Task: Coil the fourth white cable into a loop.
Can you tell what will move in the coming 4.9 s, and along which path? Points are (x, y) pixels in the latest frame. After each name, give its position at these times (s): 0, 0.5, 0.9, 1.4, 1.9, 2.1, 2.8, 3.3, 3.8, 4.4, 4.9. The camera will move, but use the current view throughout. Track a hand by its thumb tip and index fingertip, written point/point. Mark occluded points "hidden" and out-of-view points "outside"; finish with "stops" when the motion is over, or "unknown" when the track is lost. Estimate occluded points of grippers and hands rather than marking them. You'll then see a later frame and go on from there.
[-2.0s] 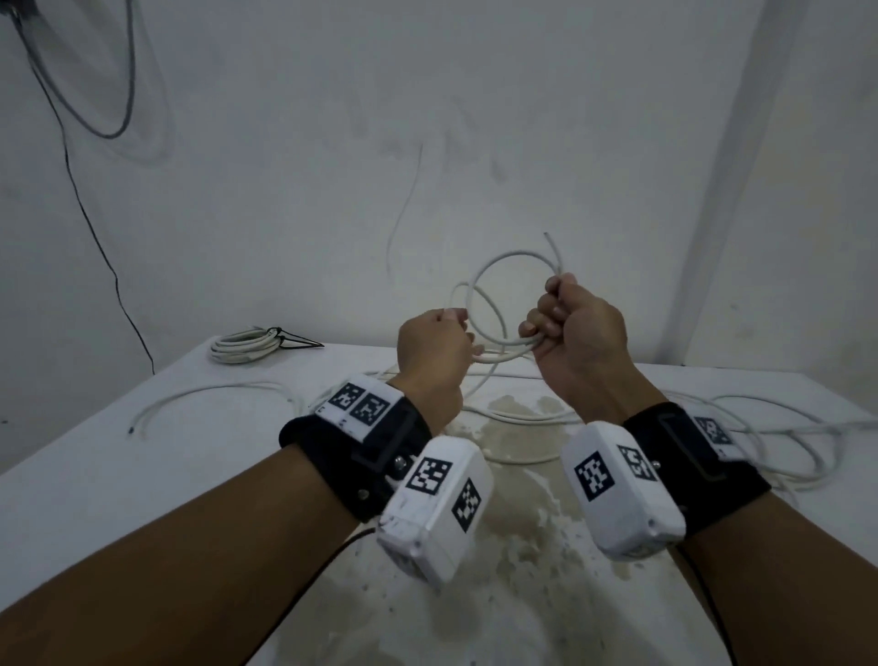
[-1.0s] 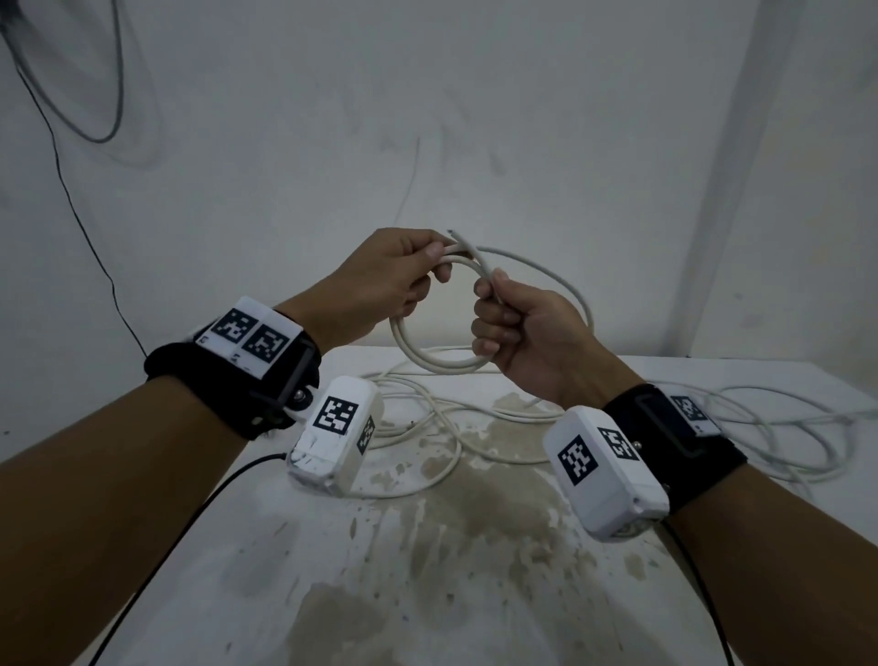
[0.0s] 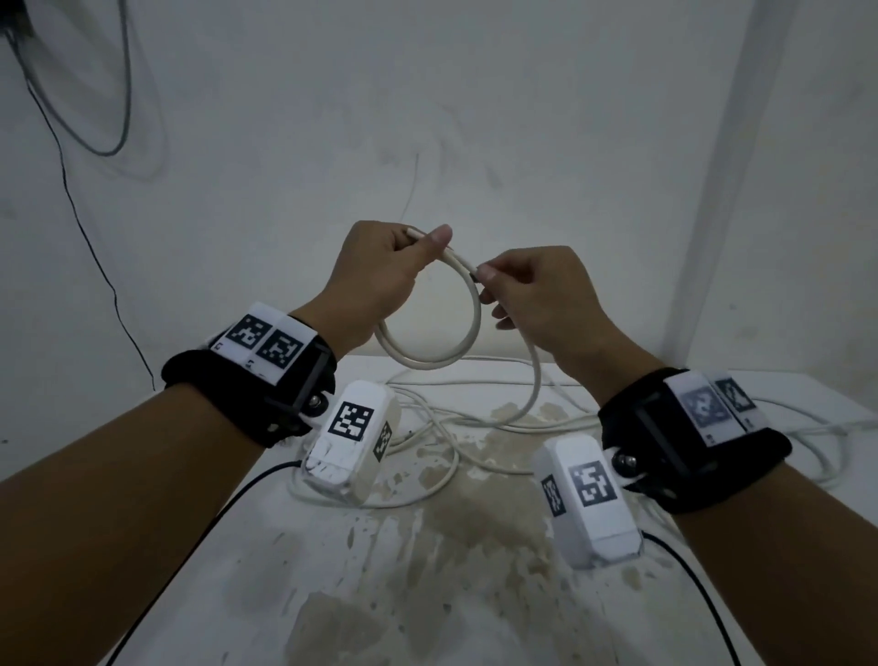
short white cable: (428, 309) (444, 328) (503, 289) (471, 307) (484, 298) (485, 301) (495, 309) (467, 331) (452, 353) (458, 349) (447, 347)
left hand: (447, 222)/(440, 257) (456, 243)/(462, 269) (462, 281)/(452, 333) (405, 298)/(431, 307) (398, 311)/(422, 318) (402, 313)/(424, 321) (395, 311)/(419, 323) (432, 269)/(453, 288) (435, 285)/(453, 303) (420, 286)/(429, 303) (426, 285)/(435, 303)
right hand: (483, 268)/(475, 283) (483, 290)/(451, 303) (570, 250)/(544, 280) (538, 285)/(512, 314) (554, 275)/(527, 307) (542, 272)/(523, 304) (552, 278)/(538, 309) (505, 285)/(506, 326) (484, 297)/(480, 327) (517, 300)/(499, 305) (474, 292)/(478, 301)

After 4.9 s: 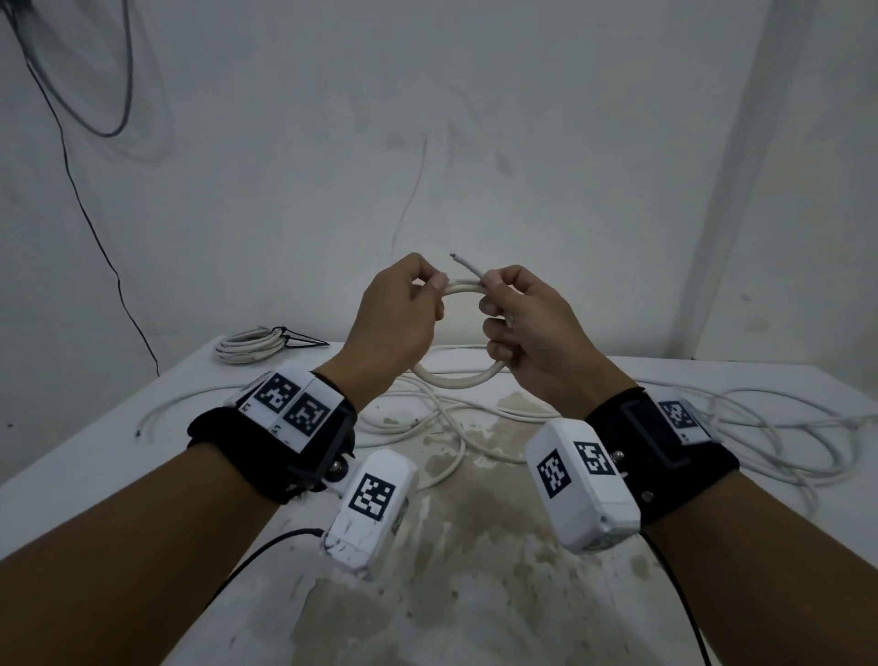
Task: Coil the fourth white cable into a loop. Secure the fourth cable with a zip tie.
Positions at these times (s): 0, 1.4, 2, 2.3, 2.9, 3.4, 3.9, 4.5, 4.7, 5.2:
short white cable: (458, 334) (471, 354) (536, 375) (603, 389) (700, 455) (658, 449) (644, 453) (614, 441) (541, 417) (443, 367)
black zip tie: hidden hidden hidden hidden hidden outside outside (768, 378) (639, 335) (486, 312)
left hand: (437, 270)/(446, 289) (476, 280)/(470, 303) (550, 301)/(539, 328) (621, 306)/(610, 336) (727, 364)/(711, 397) (679, 362)/(666, 394) (662, 366)/(652, 398) (625, 361)/(614, 391) (546, 344)/(537, 371) (449, 306)/(439, 328)
right hand: (486, 278)/(491, 287) (497, 291)/(484, 324) (562, 310)/(550, 339) (634, 320)/(615, 353) outside outside outside (791, 398)/(775, 386) (652, 351)/(627, 325) (485, 300)/(482, 296)

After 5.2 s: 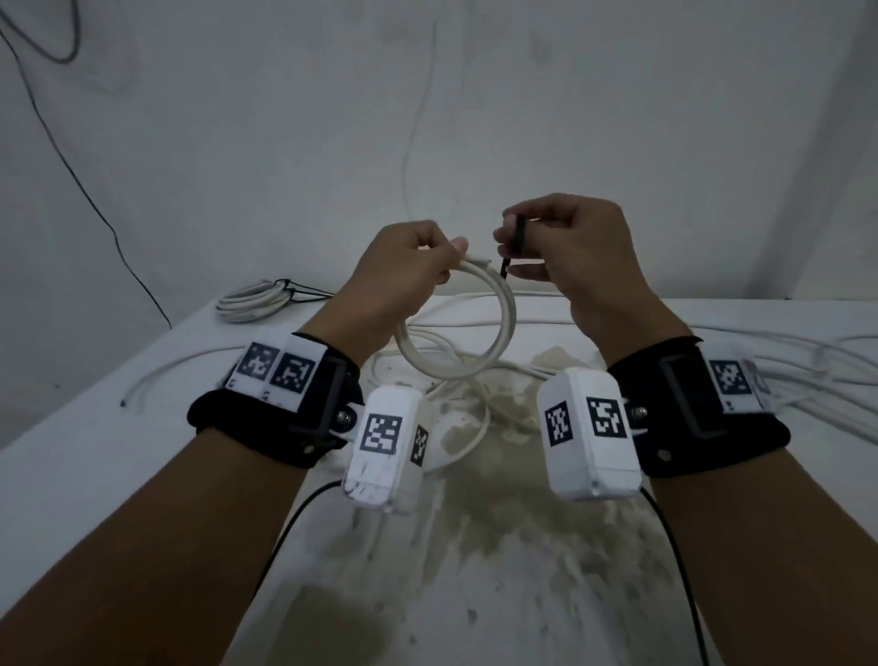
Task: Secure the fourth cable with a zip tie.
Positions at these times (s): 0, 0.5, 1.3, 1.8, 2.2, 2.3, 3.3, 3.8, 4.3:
short white cable: (456, 320) (483, 317) (488, 316) (485, 314) (479, 312) (477, 312) (455, 307) stops
black zip tie: (513, 244) (485, 272) (504, 250) (513, 214) (505, 229) (503, 251) (459, 257) (478, 258) (490, 268)
left hand: (462, 239)/(448, 269) (490, 234)/(479, 266) (489, 235)/(483, 263) (482, 228)/(488, 237) (476, 232)/(487, 252) (470, 234)/(481, 255) (436, 237)/(444, 264) (455, 238)/(467, 250) (479, 239)/(489, 257)
right hand: (511, 228)/(506, 222) (499, 249)/(497, 257) (512, 250)/(496, 262) (499, 246)/(483, 223) (482, 236)/(485, 220) (477, 242)/(481, 225) (473, 239)/(457, 230) (483, 236)/(471, 236) (485, 240)/(481, 250)

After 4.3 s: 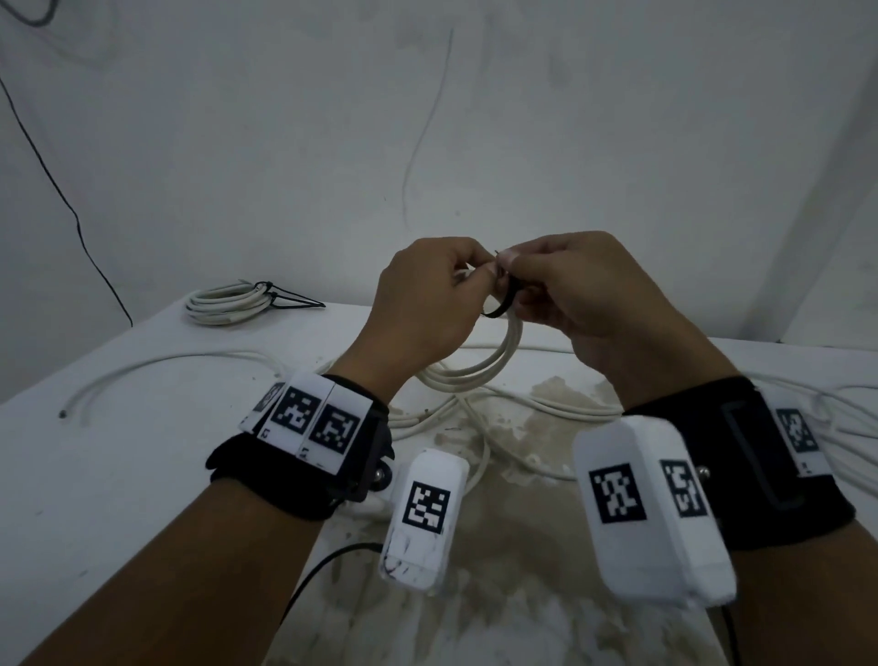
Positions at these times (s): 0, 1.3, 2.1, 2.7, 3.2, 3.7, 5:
short white cable: (466, 336) (513, 369) (509, 371) (504, 369) (505, 369) (520, 364) (505, 357)
black zip tie: (505, 291) (530, 266) (543, 283) (518, 254) (518, 253) (547, 265) (526, 235)
left hand: (496, 258)/(506, 280) (505, 286)/(509, 318) (533, 285)/(532, 285) (503, 279)/(506, 288) (503, 278)/(508, 290) (538, 268)/(532, 270) (485, 252)/(494, 261)
right hand: (502, 261)/(496, 270) (514, 260)/(526, 288) (529, 277)/(528, 302) (508, 263)/(527, 284) (505, 260)/(519, 279) (528, 272)/(537, 295) (501, 283)/(506, 267)

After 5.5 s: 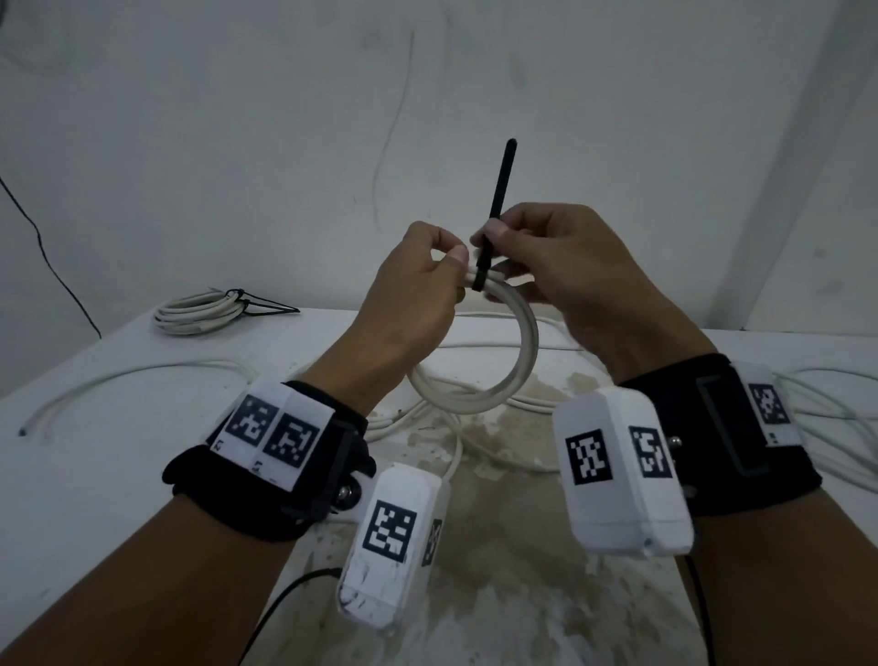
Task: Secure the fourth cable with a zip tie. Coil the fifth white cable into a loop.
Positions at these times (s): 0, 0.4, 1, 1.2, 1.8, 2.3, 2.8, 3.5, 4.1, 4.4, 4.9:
short white cable: (473, 343) (483, 351) (481, 359) (480, 360) (488, 365) (502, 380) (494, 397) (400, 332) (101, 285) (196, 265) (263, 317)
black zip tie: (495, 216) (488, 218) (484, 225) (475, 223) (476, 231) (504, 253) (499, 276) (456, 216) (279, 213) (309, 232) (325, 282)
left hand: (452, 240)/(465, 248) (462, 249)/(473, 261) (457, 247)/(465, 254) (459, 246)/(467, 253) (464, 262)/(483, 291) (494, 272)/(498, 324) (489, 292)/(489, 343) (401, 239)/(417, 284) (190, 220)/(230, 252) (164, 254)/(178, 269) (179, 304)/(181, 312)
right hand: (490, 227)/(477, 249) (472, 240)/(486, 255) (470, 295)/(474, 268) (458, 300)/(464, 267) (474, 230)/(483, 257) (489, 249)/(501, 277) (484, 272)/(492, 296) (462, 226)/(462, 231) (275, 228)/(276, 253) (299, 245)/(303, 257) (305, 316)/(325, 315)

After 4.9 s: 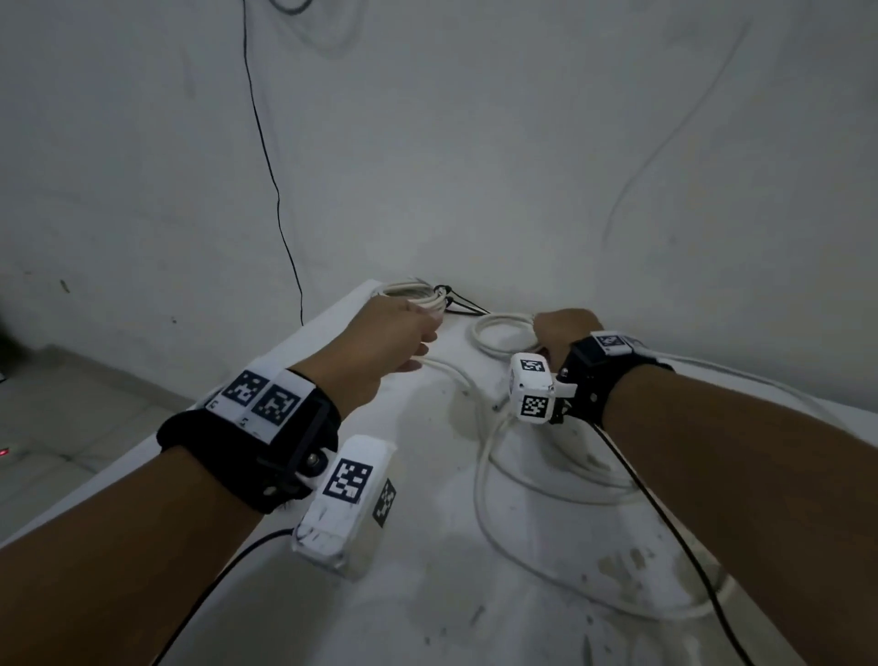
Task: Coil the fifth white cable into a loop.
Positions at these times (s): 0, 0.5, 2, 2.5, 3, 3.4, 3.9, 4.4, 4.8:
black zip tie: (578, 311) (559, 340) (559, 340) (559, 340) (559, 340) (559, 340) (559, 340) (559, 340) hidden
long white cable: hidden hidden (816, 492) outside (849, 516) (821, 627) outside outside outside
left hand: (442, 311)/(442, 320) (481, 319)/(483, 326) (695, 338)/(661, 331) outside/(850, 259) (726, 201)/(726, 248) (863, 217)/(843, 283) (829, 353)/(760, 316) outside (790, 386)/(836, 371)
right hand: (516, 330)/(531, 331) (594, 330)/(592, 345) outside outside outside outside outside outside outside

